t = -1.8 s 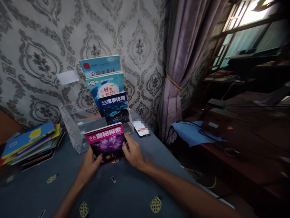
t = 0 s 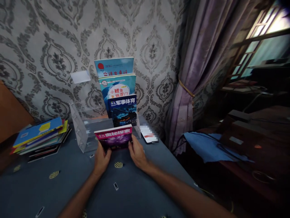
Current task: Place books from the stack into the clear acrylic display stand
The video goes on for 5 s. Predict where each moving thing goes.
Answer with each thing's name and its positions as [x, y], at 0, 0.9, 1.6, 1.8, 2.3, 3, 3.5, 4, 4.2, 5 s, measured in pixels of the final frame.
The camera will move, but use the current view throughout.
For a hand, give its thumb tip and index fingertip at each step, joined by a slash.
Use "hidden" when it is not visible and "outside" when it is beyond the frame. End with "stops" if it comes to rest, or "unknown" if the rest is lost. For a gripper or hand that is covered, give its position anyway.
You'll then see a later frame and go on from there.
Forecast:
magenta and purple book: [115, 139] [119, 139] [121, 148] [117, 142] [126, 127] [125, 107] [123, 104] [123, 107] [122, 102] [124, 104]
left hand: [110, 147]/[105, 138] [109, 148]/[105, 138] [109, 153]/[107, 145] [108, 151]/[106, 145] [119, 141]/[109, 128] [119, 118]/[111, 107] [116, 113]/[108, 100] [116, 117]/[108, 103] [115, 114]/[108, 100] [115, 114]/[107, 102]
right hand: [130, 142]/[126, 133] [129, 142]/[127, 135] [130, 146]/[129, 136] [129, 145]/[127, 135] [139, 130]/[137, 121] [137, 108]/[133, 105] [137, 105]/[135, 99] [136, 108]/[135, 108] [137, 106]/[136, 105] [137, 109]/[137, 108]

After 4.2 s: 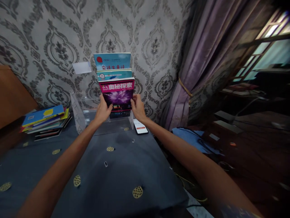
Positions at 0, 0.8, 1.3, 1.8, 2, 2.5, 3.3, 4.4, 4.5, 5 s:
magenta and purple book: [118, 95] [120, 97] [118, 97] [117, 101] [118, 102] [120, 105] stops
left hand: [112, 106]/[106, 92] [111, 105]/[105, 94] [109, 106]/[106, 97] [110, 110]/[108, 104] [110, 110]/[108, 104] [110, 110]/[107, 106] stops
right hand: [131, 100]/[131, 98] [131, 102]/[131, 101] [130, 102]/[130, 99] [130, 105]/[129, 102] [130, 107]/[130, 105] stops

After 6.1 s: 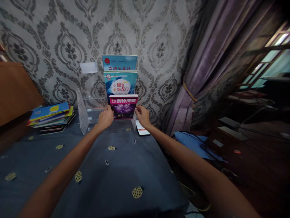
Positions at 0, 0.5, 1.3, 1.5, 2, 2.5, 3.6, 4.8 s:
blue book with yellow heart: [50, 110] [50, 110] [49, 110] [49, 110] [46, 114] [47, 116] [60, 148] [98, 159]
left hand: [112, 111]/[110, 110] [94, 120]/[95, 114] [66, 111]/[63, 108] [66, 111]/[64, 110] [54, 122]/[56, 117] [58, 127]/[58, 120] [57, 140]/[54, 135] [99, 149]/[98, 140]
right hand: [135, 110]/[133, 107] [130, 124]/[128, 122] [116, 146]/[114, 147] [116, 146]/[114, 147] [115, 146]/[114, 148] [115, 147]/[113, 148] [116, 147]/[113, 148] [120, 146]/[115, 143]

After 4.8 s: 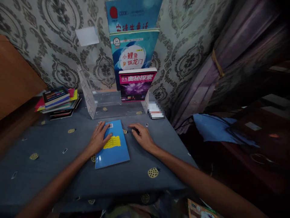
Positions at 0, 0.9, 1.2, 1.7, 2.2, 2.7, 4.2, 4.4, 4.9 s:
blue book with yellow heart: [111, 143] [126, 139] stops
left hand: [111, 133]/[109, 124] [116, 128]/[118, 120] [116, 129]/[118, 120] [117, 128]/[119, 120] [117, 128]/[120, 121] [123, 129]/[129, 123] [135, 163]/[145, 158] [134, 162]/[144, 158] [125, 166]/[136, 160]
right hand: [133, 130]/[128, 127] [119, 131]/[114, 128] [119, 130]/[115, 125] [130, 126]/[127, 120] [134, 119]/[129, 116] [134, 119]/[129, 115] [132, 122]/[128, 117] [129, 129]/[127, 121] [135, 147]/[129, 136]

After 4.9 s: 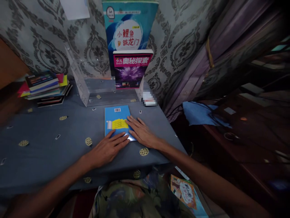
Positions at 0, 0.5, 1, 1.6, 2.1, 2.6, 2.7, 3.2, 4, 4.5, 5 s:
blue book with yellow heart: [119, 124] [119, 124] [120, 145] [121, 129] [118, 110] [120, 121] [120, 120] [121, 121] [119, 121] [120, 119] [108, 122]
left hand: [119, 147]/[130, 142] [108, 149]/[116, 139] [105, 174]/[117, 164] [100, 135]/[106, 122] [107, 99]/[110, 101] [107, 110]/[108, 110] [109, 110]/[111, 109] [111, 111]/[113, 106] [127, 116]/[131, 111] [131, 135]/[137, 131] [122, 134]/[114, 137]
right hand: [129, 131]/[124, 122] [130, 143]/[125, 130] [137, 169]/[127, 154] [138, 132]/[133, 127] [128, 108]/[132, 115] [129, 112]/[128, 112] [123, 113]/[120, 111] [117, 112]/[115, 107] [129, 106]/[124, 103] [128, 107]/[124, 104] [128, 108]/[127, 113]

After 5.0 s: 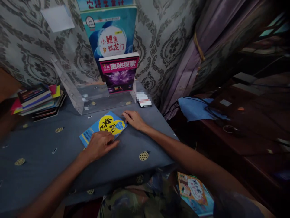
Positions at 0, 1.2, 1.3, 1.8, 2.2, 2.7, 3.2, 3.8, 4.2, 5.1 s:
blue book with yellow heart: [103, 130] [103, 131] [103, 131] [103, 132] [103, 134] [112, 125] stops
left hand: [119, 140]/[112, 145] [117, 130]/[116, 130] [118, 130]/[116, 130] [119, 132]/[117, 130] [100, 127]/[102, 122] [104, 123]/[102, 121] [108, 123]/[109, 120] [121, 138]/[121, 131] stops
right hand: [122, 113]/[122, 118] [125, 108]/[121, 112] [126, 108]/[121, 112] [121, 118]/[124, 124] [122, 120]/[122, 125] [119, 111]/[116, 111] [120, 112]/[116, 109] [123, 120]/[117, 117] [127, 124]/[121, 123] [127, 133]/[122, 133]

